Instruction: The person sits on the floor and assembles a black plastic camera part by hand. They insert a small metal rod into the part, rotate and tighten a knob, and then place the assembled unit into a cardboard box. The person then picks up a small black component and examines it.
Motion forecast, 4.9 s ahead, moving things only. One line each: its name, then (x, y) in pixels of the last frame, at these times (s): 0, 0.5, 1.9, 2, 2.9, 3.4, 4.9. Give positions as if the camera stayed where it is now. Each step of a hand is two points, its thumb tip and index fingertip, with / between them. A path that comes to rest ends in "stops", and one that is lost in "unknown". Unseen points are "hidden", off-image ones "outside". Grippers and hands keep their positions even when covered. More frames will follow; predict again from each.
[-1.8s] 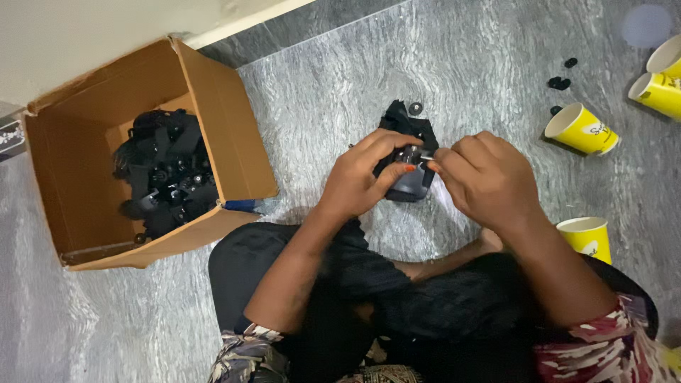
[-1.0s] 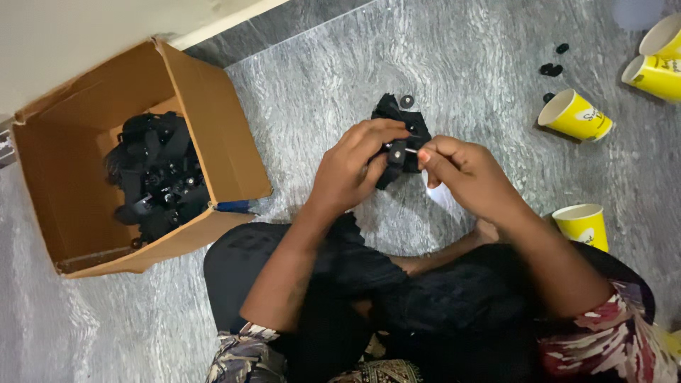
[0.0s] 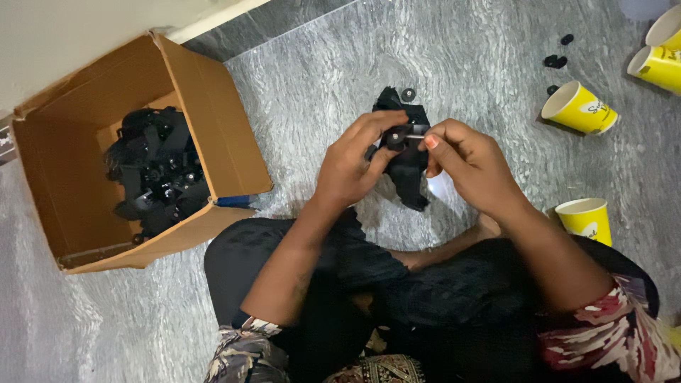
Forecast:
black head strap mount: (402, 160) (400, 156) (387, 132) (387, 134) (398, 139) stops
small metal rod: (416, 137) (414, 137) (411, 134) (408, 140) (405, 150) (410, 148) (412, 145)
left hand: (397, 149)/(403, 116) (399, 148)/(402, 123) (397, 142)/(386, 108) (393, 136)/(388, 108) (396, 139)/(396, 120) (400, 131)/(401, 118) (401, 135)/(397, 114)
right hand: (430, 141)/(421, 149) (427, 145)/(422, 148) (417, 151)/(415, 146) (411, 155)/(411, 151) (415, 141)/(412, 120) (417, 138)/(418, 121) (417, 136)/(417, 113)

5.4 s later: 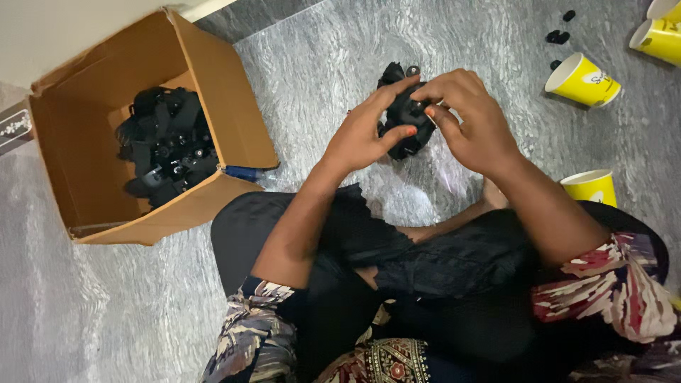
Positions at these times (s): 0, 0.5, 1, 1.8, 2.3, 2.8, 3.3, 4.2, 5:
black head strap mount: (408, 119) (407, 120) (402, 122) (402, 108) (366, 77) (59, 48) hidden hidden hidden
small metal rod: (417, 107) (418, 90) (421, 97) (347, 55) (307, 32) hidden hidden hidden hidden
black phone clamp: hidden hidden hidden hidden (371, 123) (371, 123) (371, 123) (422, 104) (423, 88)
left hand: (415, 134)/(412, 82) (395, 101)/(384, 84) (403, 104)/(394, 86) (382, 84)/(383, 66) (306, 62)/(322, 58) (102, 79)/(3, 89) (359, 113)/(342, 64) (388, 106)/(391, 104) (387, 110)/(388, 96)
right hand: (428, 111)/(418, 95) (424, 107)/(430, 86) (430, 104)/(436, 96) (421, 121)/(425, 81) (445, 87)/(438, 89) (462, 84)/(458, 71) (449, 89)/(448, 75) (416, 119)/(424, 84) (433, 86)/(430, 78)

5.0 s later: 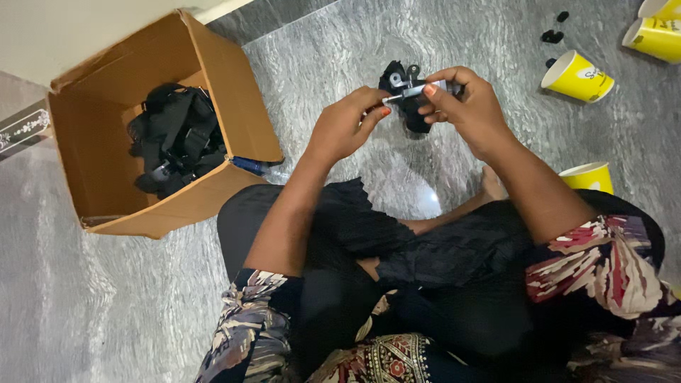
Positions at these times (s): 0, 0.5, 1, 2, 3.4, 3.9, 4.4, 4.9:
black phone clamp: (419, 90) (417, 102) (414, 90) (398, 89) (394, 99) (406, 98) (411, 107) (419, 111)
black round knob: hidden hidden hidden (426, 88) (429, 104) hidden hidden hidden
left hand: (386, 112)/(387, 99) (389, 107)/(377, 104) (379, 98)/(375, 92) (376, 91)/(373, 80) (375, 89)/(373, 79) (395, 107)/(405, 91) (398, 110)/(406, 91) (421, 132)/(413, 95)
right hand: (429, 89)/(427, 82) (436, 81)/(426, 111) (425, 90)/(419, 78) (433, 96)/(433, 81) (420, 119)/(426, 103) (432, 92)/(432, 112) (437, 86)/(433, 111) (448, 83)/(447, 117)

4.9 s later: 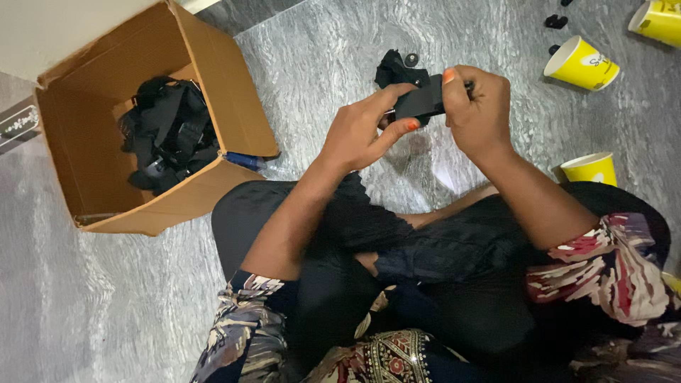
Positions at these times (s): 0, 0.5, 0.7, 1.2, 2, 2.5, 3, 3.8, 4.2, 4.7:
black phone clamp: (418, 102) (414, 120) (403, 112) (411, 85) (391, 75) (387, 70) (381, 68) (385, 71) stops
black round knob: hidden hidden hidden hidden (423, 80) (418, 100) (422, 74) (419, 77) stops
left hand: (421, 124)/(412, 85) (397, 106)/(421, 128) (381, 84)/(409, 136) (401, 113)/(394, 61) (371, 83)/(371, 60) (367, 78)/(365, 56) (357, 70)/(363, 55) (363, 74)/(366, 57) (364, 75)/(366, 59) (368, 79)/(368, 62)
right hand: (448, 71)/(448, 107) (440, 85)/(459, 108) (426, 89)/(453, 102) (446, 63)/(450, 87) (436, 72)/(424, 79) (433, 88)/(433, 81) (432, 83)/(433, 64) (423, 88)/(426, 70) (425, 85)/(427, 70) (428, 76)/(430, 78)

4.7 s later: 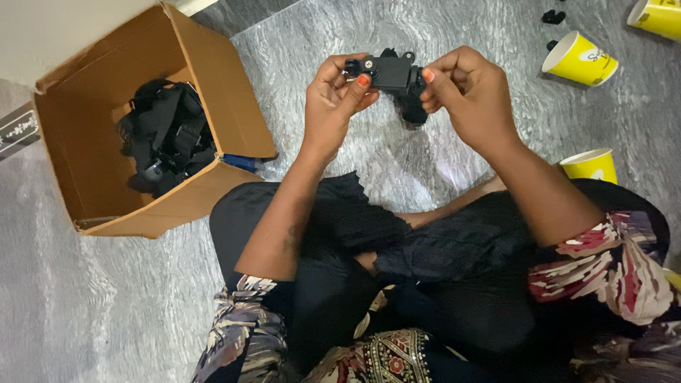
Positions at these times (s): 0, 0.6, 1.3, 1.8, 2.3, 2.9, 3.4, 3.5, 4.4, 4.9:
right hand: (426, 73)/(429, 75) (431, 71)/(433, 68) (431, 70)/(431, 72) (421, 86)/(431, 65) (425, 83)/(428, 71) (423, 82)/(428, 75) (416, 93)/(426, 83) (413, 94)/(427, 86) (417, 91)/(435, 102) (421, 82)/(433, 92)

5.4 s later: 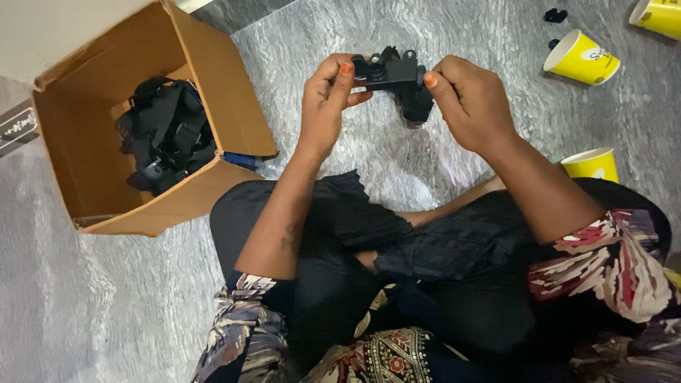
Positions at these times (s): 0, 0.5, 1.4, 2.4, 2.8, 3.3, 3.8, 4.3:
black phone clamp: (390, 73) (390, 78) (397, 78) (391, 96) (403, 103) (408, 106) (414, 90) (404, 102)
black round knob: (421, 76) (420, 77) (425, 73) (421, 89) (429, 99) (435, 96) (443, 86) (434, 99)
left hand: (346, 65)/(365, 64) (345, 63)/(367, 68) (352, 67)/(376, 60) (341, 64)/(388, 95) (362, 72)/(398, 108) (388, 99)/(406, 104) (396, 108)/(401, 79) (381, 79)/(395, 114)
right hand: (427, 76)/(437, 88) (426, 78)/(435, 84) (432, 71)/(438, 81) (423, 89)/(433, 88) (433, 77)/(449, 96) (442, 67)/(457, 100) (452, 57)/(453, 99) (445, 66)/(452, 105)

